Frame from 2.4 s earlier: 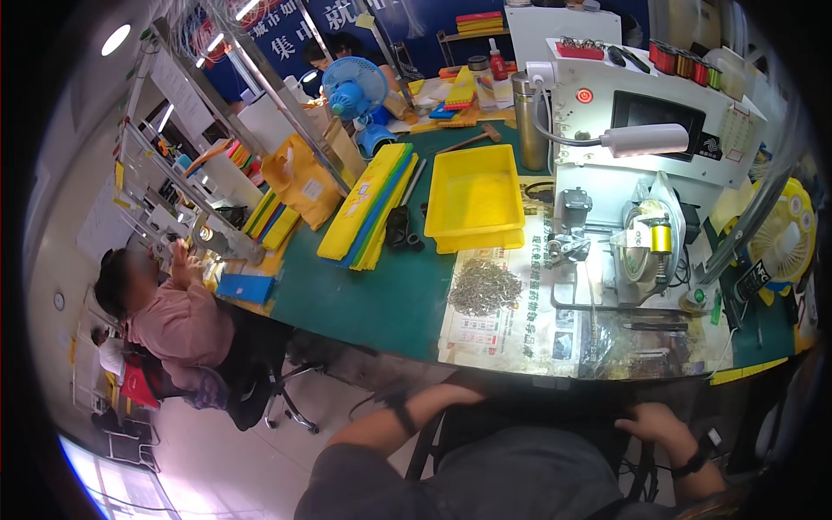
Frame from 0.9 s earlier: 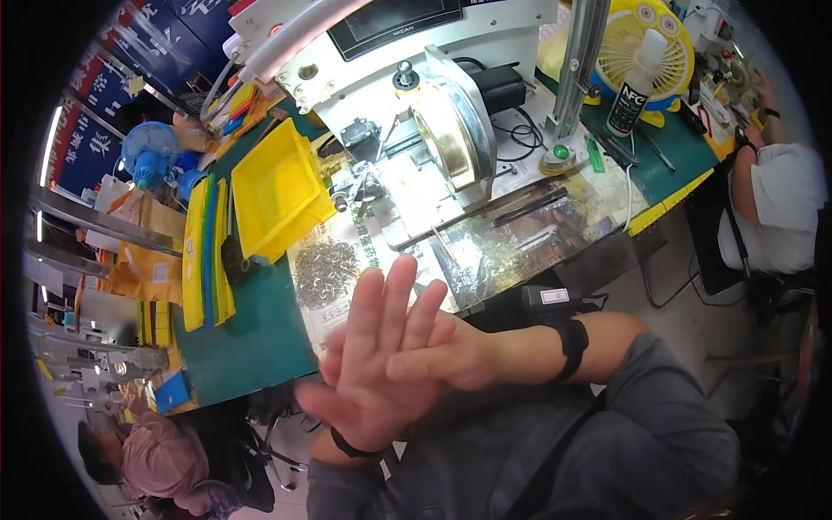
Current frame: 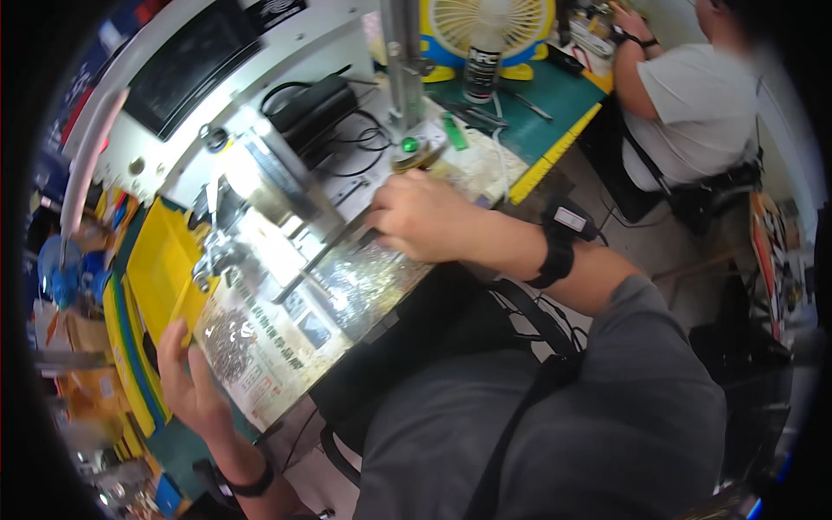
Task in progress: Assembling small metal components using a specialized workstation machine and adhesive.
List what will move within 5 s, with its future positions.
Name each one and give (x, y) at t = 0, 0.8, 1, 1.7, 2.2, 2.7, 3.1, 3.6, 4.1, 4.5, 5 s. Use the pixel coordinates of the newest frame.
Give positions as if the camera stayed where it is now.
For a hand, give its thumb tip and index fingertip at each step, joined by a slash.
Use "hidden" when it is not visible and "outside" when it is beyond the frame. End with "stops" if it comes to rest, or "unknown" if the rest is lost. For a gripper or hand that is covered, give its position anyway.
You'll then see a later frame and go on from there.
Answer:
left hand: (192, 350)/(180, 326) (506, 388)/(498, 315) (505, 390)/(499, 312) (482, 369)/(461, 314) (324, 386)/(308, 345) (472, 361)/(483, 335) (479, 341)/(493, 316) (478, 360)/(498, 325) (472, 366)/(478, 344) (462, 366)/(463, 346) (346, 346)/(337, 331)
right hand: (388, 242)/(384, 224) (410, 433)/(395, 428) (401, 431)/(389, 423) (378, 418)/(368, 409) (340, 390)/(328, 372) outside outside outside outside/(390, 518) outside (399, 276)/(394, 274)

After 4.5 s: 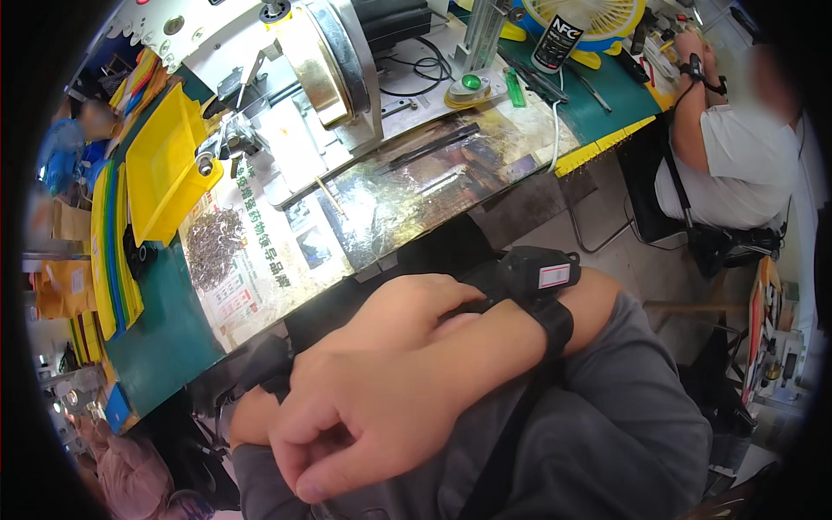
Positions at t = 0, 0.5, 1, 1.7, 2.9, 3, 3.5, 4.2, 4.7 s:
black metal thread snips: (435, 146) (435, 146) (435, 146) (435, 146) (435, 146) (421, 164) (420, 176) (269, 136) (270, 135)
left hand: (467, 326)/(471, 305) (347, 274)/(342, 254) (232, 212)/(227, 199) (215, 204)/(217, 193) (209, 178)/(224, 145) (202, 171)/(225, 146) (179, 158)/(189, 168) (217, 185)/(224, 178) (218, 184)/(224, 183)
right hand: (329, 498)/(333, 490) (429, 208)/(425, 204) (368, 255)/(361, 243) (302, 242)/(300, 232) (375, 224)/(377, 210) (434, 172)/(431, 154) (434, 182)/(430, 168) (276, 150)/(284, 178) (274, 154)/(284, 169)

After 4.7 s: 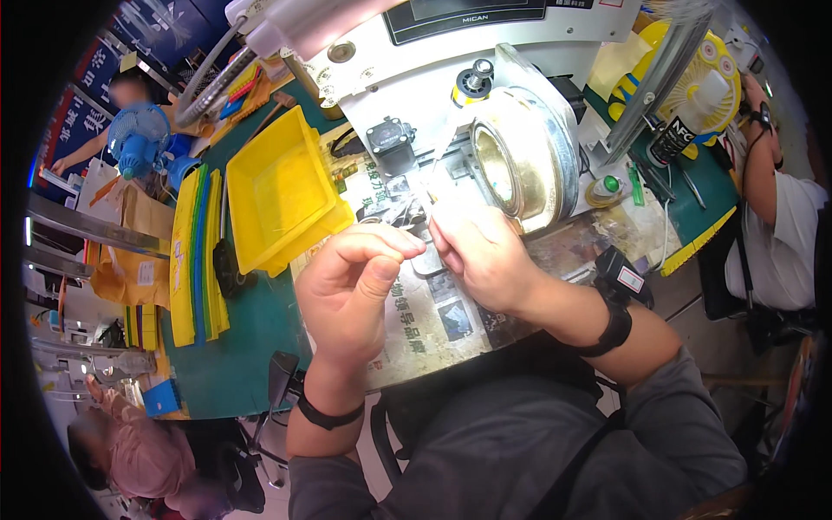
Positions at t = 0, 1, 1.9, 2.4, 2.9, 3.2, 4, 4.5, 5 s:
white squeeze glue bottle: (707, 95) (707, 95) (707, 95) (707, 95) (707, 95) (707, 95) (759, 153) (579, 241) (578, 235)
black metal thread snips: (432, 205) hidden (566, 243) stops
small metal hook with thin line: hidden hidden hidden (460, 278) (445, 285) (439, 281) (464, 281) (470, 282) (473, 283)
left hand: (394, 260)/(398, 258) (296, 204)/(284, 189) (367, 270)/(363, 261) (440, 288)/(440, 288) (439, 288)/(438, 288) (437, 284)/(433, 284) (458, 283)/(455, 279) (460, 288)/(452, 284) unknown
right hand: (442, 230)/(444, 244) (522, 312)/(515, 271) (429, 251)/(430, 251) (467, 285)/(465, 278) (464, 293)/(464, 280) (541, 289)/(537, 265) (772, 161)/(765, 135) (553, 271)/(564, 220) (551, 267)/(562, 215)

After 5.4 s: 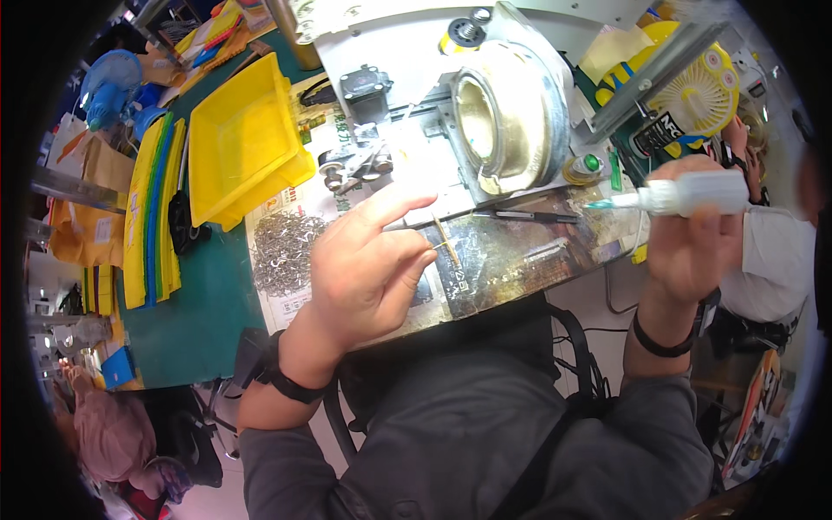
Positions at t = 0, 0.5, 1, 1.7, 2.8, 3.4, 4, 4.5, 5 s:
white squeeze glue bottle: (686, 195) (576, 210) (559, 210) (718, 157) (700, 98) stops
black metal thread snips: (536, 217) (536, 217) (536, 217) (536, 217) (536, 217) (536, 217) (560, 206) (592, 200) (563, 233)
small metal hook with thin line: (438, 247) (432, 242) (423, 244) (412, 247) (419, 245) (422, 245) (431, 245) stops
right hand: (711, 225)/(693, 163) (556, 243)/(572, 178) (522, 238)/(544, 187) (731, 164)/(729, 142) (574, 227)/(576, 207) (571, 232)/(580, 217) (604, 213)/(607, 202) (617, 193)/(601, 189) (612, 261)/(580, 211)

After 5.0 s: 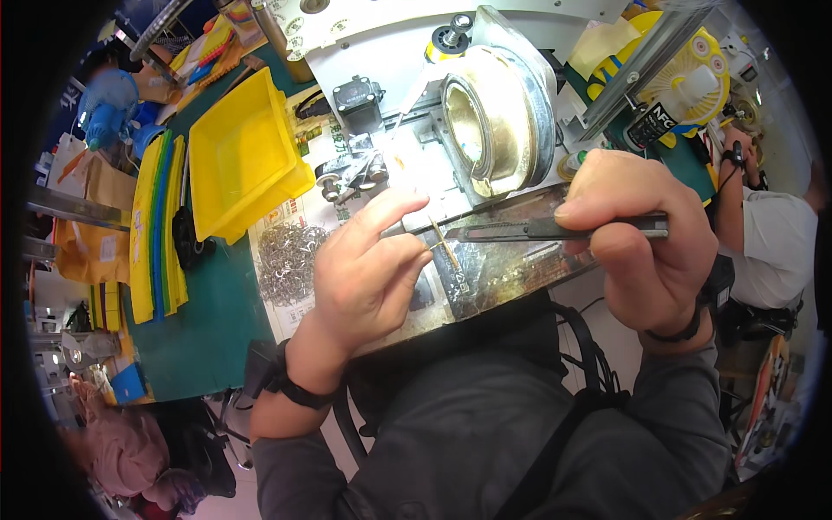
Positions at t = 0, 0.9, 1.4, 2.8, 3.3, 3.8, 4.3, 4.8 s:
black metal thread snips: (553, 230) (530, 236) (554, 221) (546, 228) stops
small metal hook with thin line: (434, 247) (436, 253) (438, 259) (481, 268) (491, 283) hidden hidden hidden
left hand: (425, 252)/(417, 244) (425, 260)/(420, 251) (424, 263)/(421, 254) (435, 295)/(434, 292) (463, 301)/(459, 300) (423, 286)/(431, 283) (418, 270)/(421, 267) (411, 273)/(413, 271)
right hand: (604, 255)/(573, 208) (539, 261)/(532, 221) (621, 206)/(589, 196) (618, 254)/(637, 231) (523, 306)/(545, 292) (579, 210)/(576, 198) unknown

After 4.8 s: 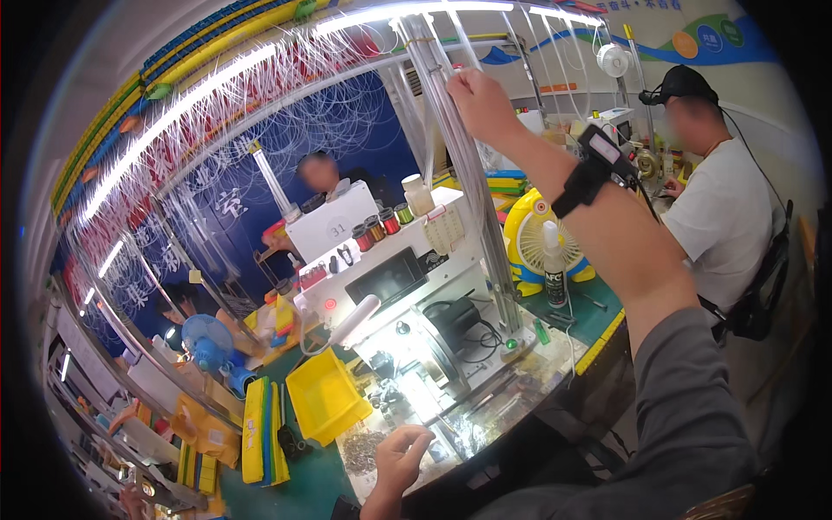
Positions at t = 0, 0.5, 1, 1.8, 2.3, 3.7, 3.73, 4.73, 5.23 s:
left hand: (427, 438)/(429, 437) (430, 445)/(431, 444) (442, 461)/(451, 457) (488, 464)/(494, 457) (459, 471)/(469, 465) (425, 448)/(429, 432) (427, 442)/(428, 423) (407, 399)/(416, 393) (365, 452)/(373, 452)
right hand: (449, 82)/(451, 86) (472, 365)/(474, 374) (460, 443)/(458, 438) (510, 307)/(509, 314) (523, 305)/(520, 310) (485, 330)/(491, 339) (482, 326)/(485, 334) (459, 351)/(456, 350) (529, 163)/(535, 161)

